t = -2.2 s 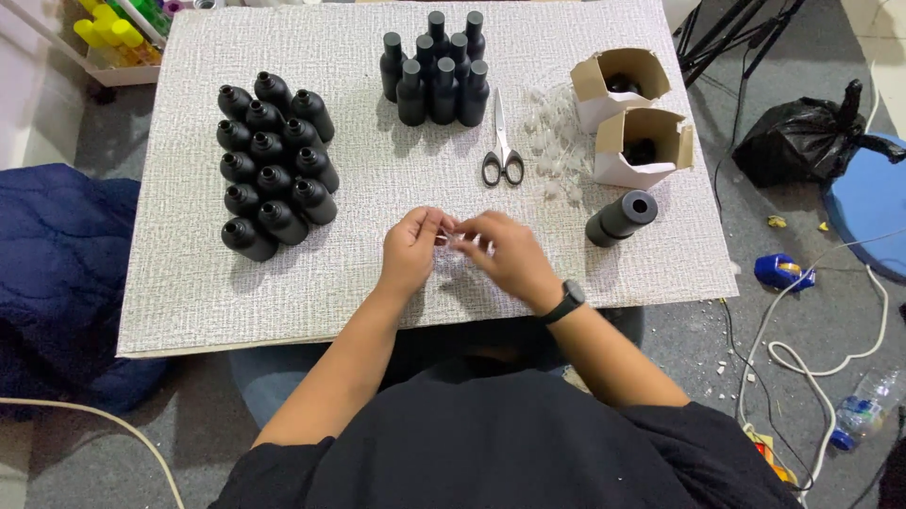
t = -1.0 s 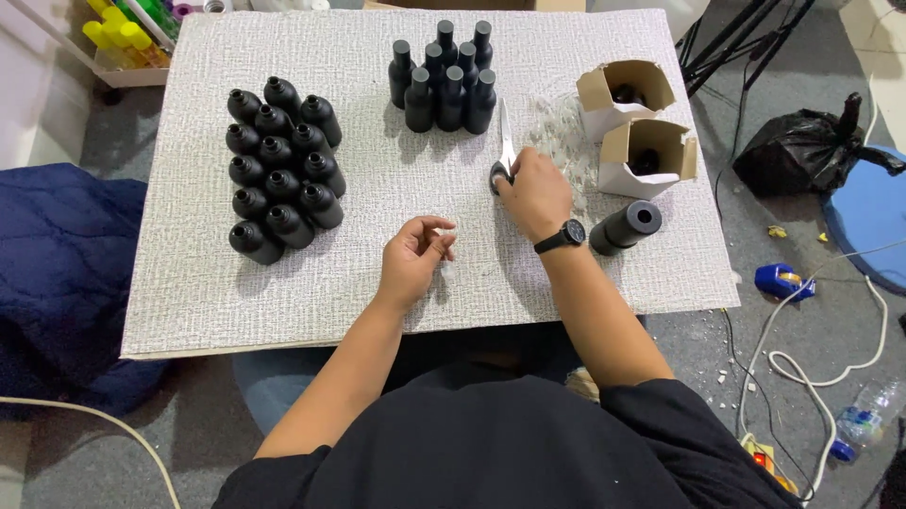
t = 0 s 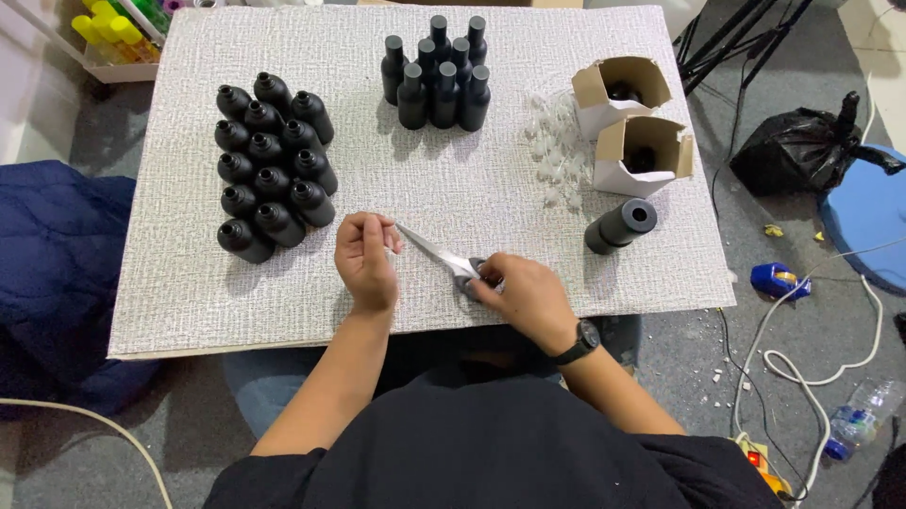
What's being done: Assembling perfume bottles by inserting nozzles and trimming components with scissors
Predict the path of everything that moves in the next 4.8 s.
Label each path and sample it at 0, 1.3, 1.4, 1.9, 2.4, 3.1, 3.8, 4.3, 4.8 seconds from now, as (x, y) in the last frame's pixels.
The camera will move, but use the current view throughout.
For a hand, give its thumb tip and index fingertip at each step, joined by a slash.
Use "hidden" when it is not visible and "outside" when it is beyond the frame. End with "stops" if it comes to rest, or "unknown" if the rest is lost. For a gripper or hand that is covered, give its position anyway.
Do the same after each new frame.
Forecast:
black-handled scissors: (453, 263) (408, 244) (408, 244) (408, 244) (408, 244) (408, 244) (408, 244) (400, 243) (399, 237)
clear spray nozzle with tube: (386, 246) (369, 220) (370, 221) (375, 226) (381, 228) (384, 227) (383, 218) (397, 212) (389, 137)
left hand: (371, 219)/(390, 227) (354, 197)/(368, 200) (353, 202)/(365, 204) (367, 207)/(379, 212) (375, 208)/(389, 214) (381, 210)/(395, 215) (387, 206)/(401, 205) (392, 198)/(393, 194) (379, 126)/(385, 128)
right hand: (471, 283)/(483, 276) (388, 219)/(383, 176) (405, 207)/(411, 164) (474, 188)/(512, 156) (476, 249)/(513, 207) (476, 316)/(491, 242) (492, 288)/(528, 266) (418, 255)/(431, 242) (403, 269)/(423, 251)

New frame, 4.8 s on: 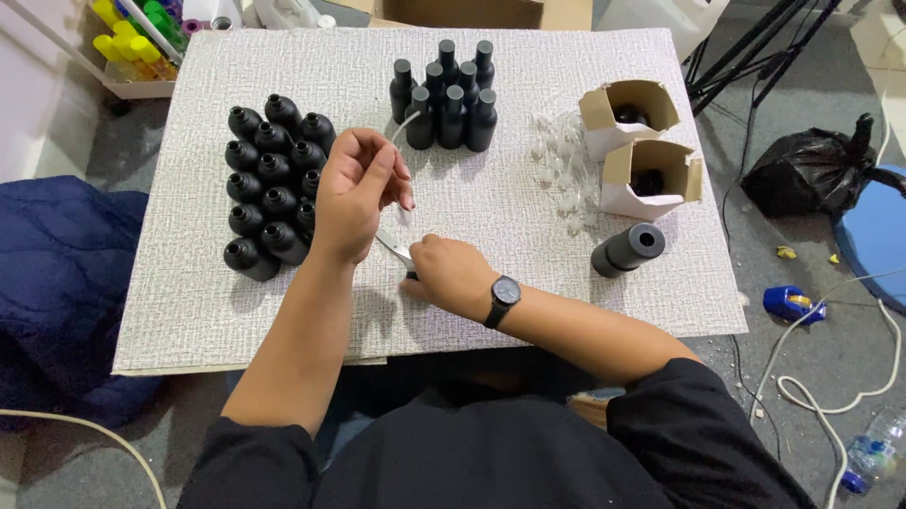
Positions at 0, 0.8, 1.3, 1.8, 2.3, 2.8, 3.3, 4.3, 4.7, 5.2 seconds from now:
black-handled scissors: (403, 256) (471, 210) (482, 159) (461, 168) (454, 178) (453, 178) (457, 176) (453, 182) (448, 187) (447, 188)
clear spray nozzle with tube: (395, 158) (397, 205) (429, 200) (435, 211) (431, 223) (435, 214) (418, 230) (425, 229) stops
left hand: (385, 147)/(391, 149) (367, 132)/(369, 152) (426, 176)/(436, 168) (431, 168)/(439, 178) (429, 172)/(440, 171) (436, 173)/(444, 178) (428, 168)/(437, 175) (432, 169)/(442, 171) (431, 171)/(438, 168) (429, 170)/(435, 167)
right hand: (407, 287)/(427, 269) (477, 250)/(477, 255) (454, 202)/(462, 195) (443, 213)/(454, 208) (442, 228)/(451, 214) (440, 225)/(443, 213) (448, 224)/(450, 214) (446, 226)/(440, 209) (440, 228)/(442, 218) (439, 228)/(448, 224)

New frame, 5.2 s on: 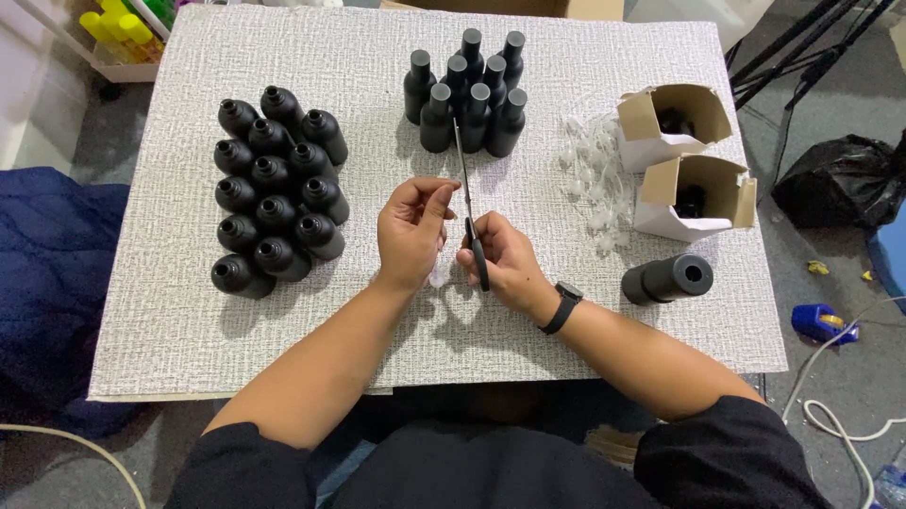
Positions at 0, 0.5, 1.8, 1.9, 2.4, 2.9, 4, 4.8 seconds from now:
black-handled scissors: (469, 211) (467, 213) (468, 213) (468, 213) (470, 214) (470, 214) (482, 210) (577, 214)
clear spray nozzle with tube: (440, 259) (444, 258) (453, 259) (454, 258) (456, 259) (457, 261) (466, 259) (546, 262)
left hand: (447, 187)/(453, 183) (449, 190)/(451, 183) (450, 196)/(456, 185) (451, 196)/(455, 185) (456, 199)/(460, 187) (452, 196)/(456, 186) (469, 190)/(473, 179) (571, 193)/(574, 185)
right hand: (456, 254)/(465, 246) (455, 258)/(464, 251) (458, 258)/(462, 247) (457, 259)/(461, 248) (456, 259)/(462, 248) (455, 255)/(464, 248) (465, 245)/(476, 251) (562, 229)/(554, 262)

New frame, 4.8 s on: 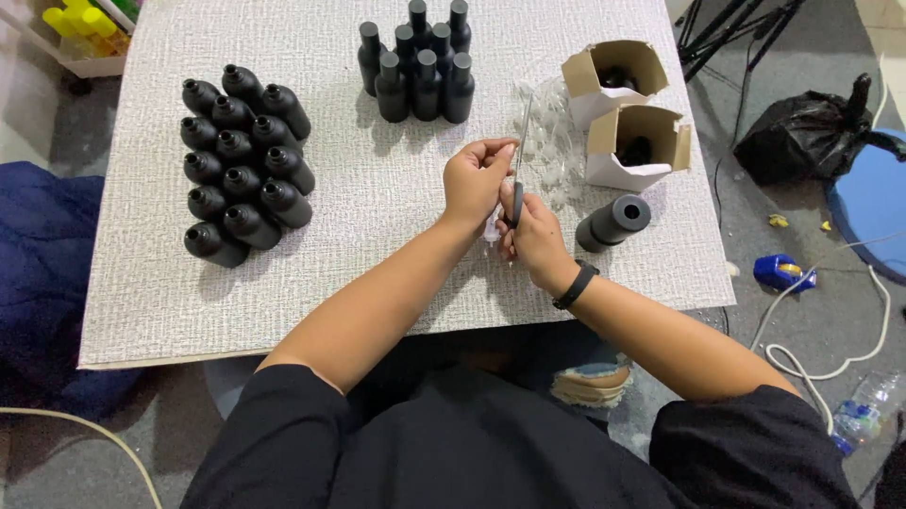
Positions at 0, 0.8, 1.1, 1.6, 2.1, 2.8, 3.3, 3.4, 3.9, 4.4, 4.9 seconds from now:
black-handled scissors: (518, 167) (521, 170) (522, 165) (495, 160) (493, 158) stops
clear spray nozzle with tube: (494, 215) (499, 216) (462, 209) (404, 202) (402, 191) (381, 169) (391, 159) (391, 164) (386, 168) (388, 167) (400, 139)
open black perfume bottle: (287, 204) (287, 204) (287, 204) (287, 204) (287, 204) (287, 204) (287, 204) (287, 204) (287, 204) (285, 208) (337, 175)
left hand: (511, 148)/(514, 140) (513, 154)/(517, 148) (474, 155)/(483, 153) (400, 143)/(408, 138) (399, 138)/(405, 137) (359, 127)/(359, 117) (413, 208)/(370, 149) (406, 274)/(391, 221) (270, 259)/(263, 242) (285, 225)/(261, 199) (339, 189)/(303, 161)
right hand: (502, 179)/(500, 213) (505, 183)/(501, 215) (506, 181)/(514, 210) (504, 182)/(515, 185) (485, 188)/(502, 196) (384, 171)/(384, 168) (389, 161)/(389, 160) (387, 164)/(388, 163) (386, 167)/(385, 168) (387, 169)/(386, 171) (401, 149)/(394, 146)

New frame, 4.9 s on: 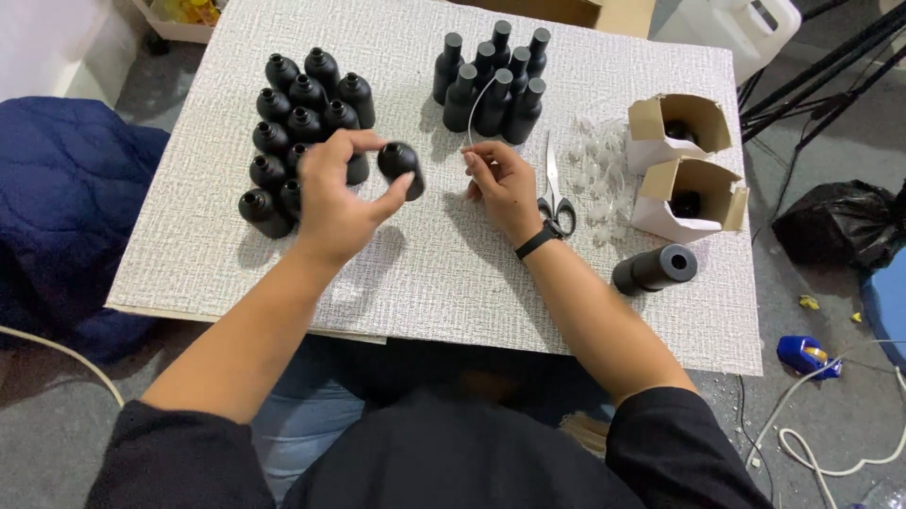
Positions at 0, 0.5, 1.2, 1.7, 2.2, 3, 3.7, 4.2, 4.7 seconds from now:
clear spray nozzle with tube: (470, 147) (502, 130) (543, 110) (551, 110) (552, 109) (553, 112) (530, 123) (525, 127) (517, 131)
open black perfume bottle: (402, 170) (456, 153) (456, 163) (457, 170) (456, 171) (456, 172) (468, 177) stops
left hand: (407, 182)/(381, 148) (445, 125)/(447, 124) (444, 129)/(457, 132) (453, 138)/(463, 140) (453, 138)/(463, 141) (453, 140)/(462, 140) (477, 147)/(478, 146) stops
right hand: (470, 156)/(463, 152) (507, 133)/(502, 106) (564, 114)/(567, 105) (572, 113)/(578, 102) (569, 114)/(574, 102) (575, 113)/(577, 102) (545, 119)/(550, 95) (541, 123)/(534, 109) (529, 128)/(528, 111)

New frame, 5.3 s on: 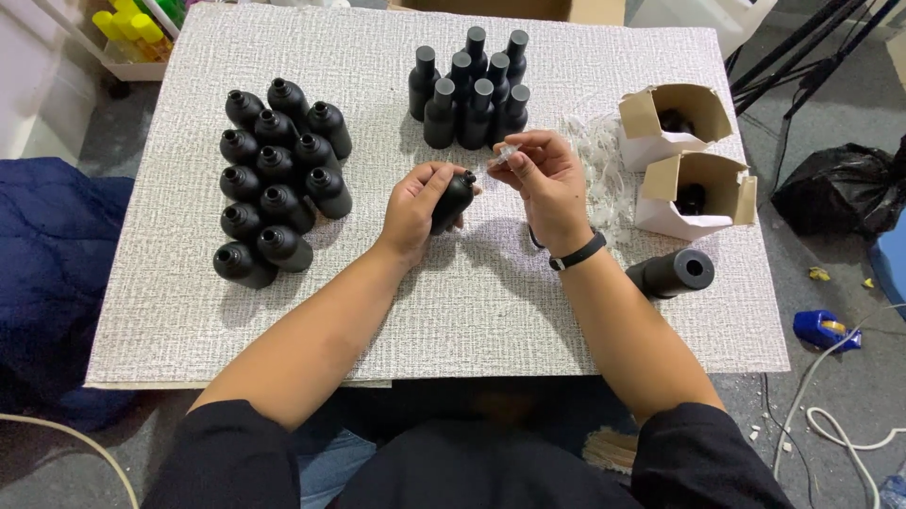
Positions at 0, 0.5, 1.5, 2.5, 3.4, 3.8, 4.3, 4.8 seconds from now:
clear spray nozzle with tube: (501, 157) (493, 165) (478, 180) (473, 187) (475, 185) (475, 183) (494, 165) (480, 163)
open black perfume bottle: (452, 202) (452, 206) (452, 210) (451, 211) (457, 221) (459, 221) (475, 205) (466, 203)
left hand: (449, 166)/(463, 173) (449, 169)/(465, 177) (454, 169)/(466, 181) (450, 170)/(464, 183) (460, 166)/(483, 206) (458, 168)/(491, 198) (492, 160)/(512, 170) (470, 160)/(498, 180)
right hand: (515, 152)/(512, 137) (505, 159)/(502, 147) (476, 180)/(473, 168) (468, 193)/(467, 179) (476, 188)/(481, 180) (475, 191)/(473, 178) (492, 169)/(485, 161) (486, 169)/(487, 138)

